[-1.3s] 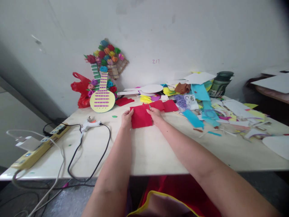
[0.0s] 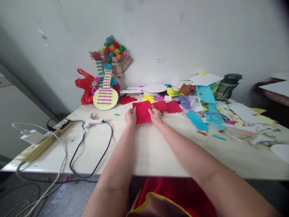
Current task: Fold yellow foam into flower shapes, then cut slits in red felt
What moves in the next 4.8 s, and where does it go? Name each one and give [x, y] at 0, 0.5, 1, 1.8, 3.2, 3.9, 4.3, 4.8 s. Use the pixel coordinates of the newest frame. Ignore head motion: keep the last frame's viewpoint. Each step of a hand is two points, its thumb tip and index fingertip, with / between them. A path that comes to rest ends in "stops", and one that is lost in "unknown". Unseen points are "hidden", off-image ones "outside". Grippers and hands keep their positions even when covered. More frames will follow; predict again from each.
left hand: [136, 107]/[134, 114] [129, 115]/[122, 114] [127, 113]/[121, 112] [120, 109]/[115, 108] [122, 116]/[119, 113] [131, 110]/[129, 112] [129, 103]/[132, 108] [141, 108]/[142, 109]
right hand: [148, 109]/[152, 114] [151, 108]/[154, 114] [151, 109]/[154, 114] [149, 109]/[152, 114] [150, 109]/[152, 114] [150, 109]/[152, 114] [154, 106]/[156, 112] [151, 106]/[154, 112]

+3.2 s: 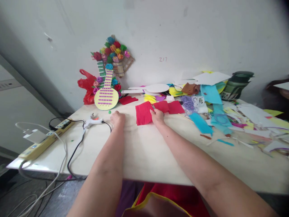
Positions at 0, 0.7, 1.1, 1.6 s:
left hand: [122, 117]/[120, 114] [131, 111]/[129, 113] [129, 103]/[132, 108] [141, 109]/[142, 110]

